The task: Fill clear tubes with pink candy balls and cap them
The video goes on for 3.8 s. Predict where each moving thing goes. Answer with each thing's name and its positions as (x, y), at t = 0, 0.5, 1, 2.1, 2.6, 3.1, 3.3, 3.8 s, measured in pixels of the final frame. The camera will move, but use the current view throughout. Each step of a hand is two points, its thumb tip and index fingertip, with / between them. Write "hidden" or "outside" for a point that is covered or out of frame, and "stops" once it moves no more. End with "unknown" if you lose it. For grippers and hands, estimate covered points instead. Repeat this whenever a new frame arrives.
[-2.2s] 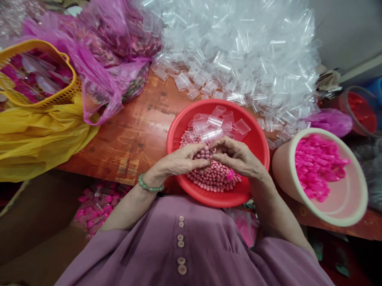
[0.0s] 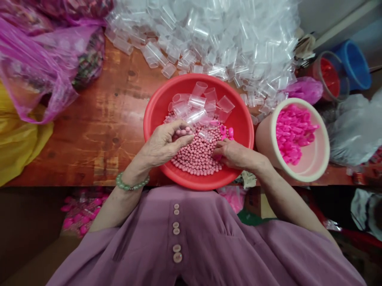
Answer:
bright pink cap: hidden (214, 129) (204, 126) (198, 117) (186, 121) (186, 119) (187, 120) (182, 116)
left hand: (196, 139)/(192, 138) (200, 143)/(194, 140) (199, 137)/(195, 131) (198, 140)/(197, 135) (196, 139)/(193, 140) (182, 122)/(194, 135) (184, 121)/(193, 136) (180, 114)/(186, 127)
right hand: (222, 156)/(215, 160) (213, 133)/(208, 127) (204, 126)/(201, 123) (203, 118)/(196, 103) (191, 121)/(184, 112) (189, 119)/(182, 113) (188, 119)/(183, 114) (172, 147)/(174, 106)

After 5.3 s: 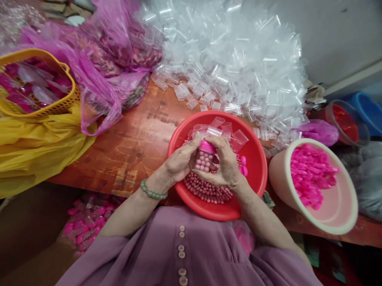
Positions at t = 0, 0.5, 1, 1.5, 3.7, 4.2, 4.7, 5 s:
clear tube of pink candy balls: (204, 160) (214, 175) (212, 176) (214, 160) hidden hidden hidden hidden
bright pink cap: (207, 147) (216, 159) (214, 162) (216, 147) hidden hidden hidden hidden
clear tube of pink candy balls: hidden hidden hidden hidden hidden (222, 175) (208, 170) (212, 172)
bright pink cap: hidden hidden hidden hidden hidden hidden (257, 166) (247, 162)
left hand: (205, 131)/(220, 143) (229, 209)/(225, 141) (229, 191)/(223, 148) (167, 168)/(171, 135) (204, 192)/(208, 190) (219, 177)/(227, 168) (218, 180)/(219, 175) (219, 178)/(219, 174)
right hand: (194, 168)/(202, 139) (197, 185)/(207, 149) (203, 185)/(206, 155) (207, 161)/(220, 135) unknown

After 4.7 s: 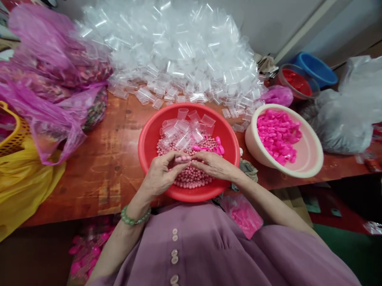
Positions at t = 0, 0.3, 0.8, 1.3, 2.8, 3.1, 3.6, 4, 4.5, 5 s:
clear tube of pink candy balls: (182, 160) (184, 160) (176, 157) (172, 153) (170, 153) (172, 153) (173, 155) (173, 155) (171, 157) (170, 153)
bright pink cap: (218, 141) (218, 141) (215, 144) (194, 148) (183, 151) (192, 142) (188, 138) (180, 140) (183, 146) (170, 143)
left hand: (190, 164)/(191, 160) (190, 163)/(191, 159) (186, 163)/(186, 158) (184, 155)/(182, 152) (183, 153)/(181, 150) (178, 155)/(183, 150) (183, 156)/(183, 157) (183, 157)/(182, 160) (179, 153)/(182, 157) (179, 154)/(180, 156)
right hand: (192, 163)/(192, 165) (217, 147)/(216, 147) (219, 150)/(217, 146) (197, 151)/(195, 143) (184, 157)/(181, 149) (194, 139)/(188, 138) (189, 131)/(185, 129) (182, 139)/(180, 134) (189, 146)/(185, 144) (175, 140)/(173, 137)

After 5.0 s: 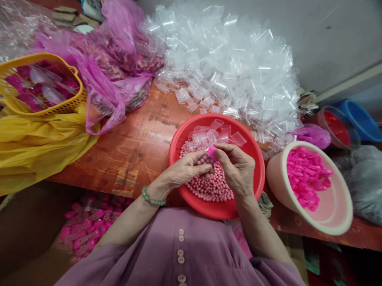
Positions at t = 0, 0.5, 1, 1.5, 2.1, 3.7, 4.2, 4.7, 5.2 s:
clear tube of pink candy balls: (207, 161) (204, 160) (203, 161) (237, 145) (197, 176) hidden hidden hidden hidden
bright pink cap: (212, 153) (208, 150) (208, 150) (250, 136) (202, 161) hidden hidden hidden hidden
clear tube of pink candy balls: hidden hidden hidden hidden hidden hidden (206, 151) (210, 159) (232, 172)
left hand: (220, 167)/(214, 167) (217, 165)/(213, 162) (201, 138)/(217, 159) (196, 134)/(215, 153) (200, 145)/(213, 169) (83, 212)/(90, 205) (203, 163)/(205, 154) (202, 161)/(201, 153) (223, 181)/(228, 165)
right hand: (215, 150)/(213, 146) (208, 155)/(209, 146) (194, 168)/(205, 142) (208, 153)/(236, 127) (188, 181)/(198, 154) (221, 164)/(222, 162) (206, 158)/(204, 149) (212, 172)/(211, 154) (234, 188)/(232, 162)

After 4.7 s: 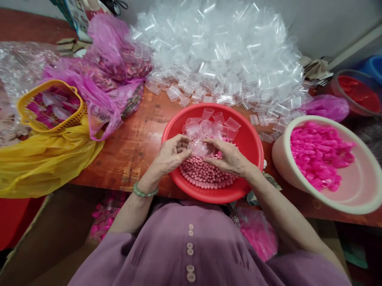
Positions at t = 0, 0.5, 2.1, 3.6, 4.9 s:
clear tube of pink candy balls: (200, 148) (217, 155) (205, 165) (199, 154) (200, 156)
left hand: (192, 150)/(191, 143) (211, 166)/(215, 150) (197, 169)/(199, 173) (205, 161)/(202, 160) (204, 155)/(205, 159)
right hand: (202, 159)/(201, 142) (217, 169)/(215, 146) (212, 169)/(207, 172) (203, 177)/(204, 169) (220, 154)/(219, 144)

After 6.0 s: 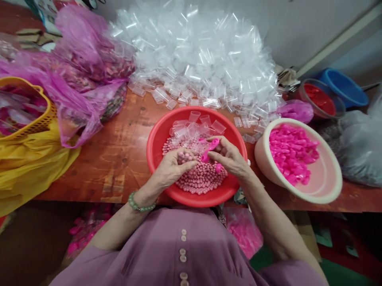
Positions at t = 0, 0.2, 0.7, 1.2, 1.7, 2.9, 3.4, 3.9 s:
clear tube of pink candy balls: (187, 156) (186, 157) (176, 157) (177, 155) (177, 153) (186, 160) (184, 158) (185, 162)
bright pink cap: (210, 149) (202, 153) (198, 156) (193, 158) (196, 158) (189, 148) (186, 148) (186, 151)
left hand: (201, 163)/(196, 158) (206, 165)/(191, 161) (196, 161)/(189, 153) (196, 160)/(189, 155) (197, 157)/(191, 156) (198, 165)/(201, 155) (192, 158)/(196, 155) (192, 161)/(197, 160)
right hand: (208, 153)/(209, 143) (205, 150)/(210, 136) (207, 147)/(200, 146) (193, 163)/(193, 155) (196, 161)/(194, 154) (192, 150)/(189, 143) (182, 168)/(183, 140) (183, 168)/(181, 143)

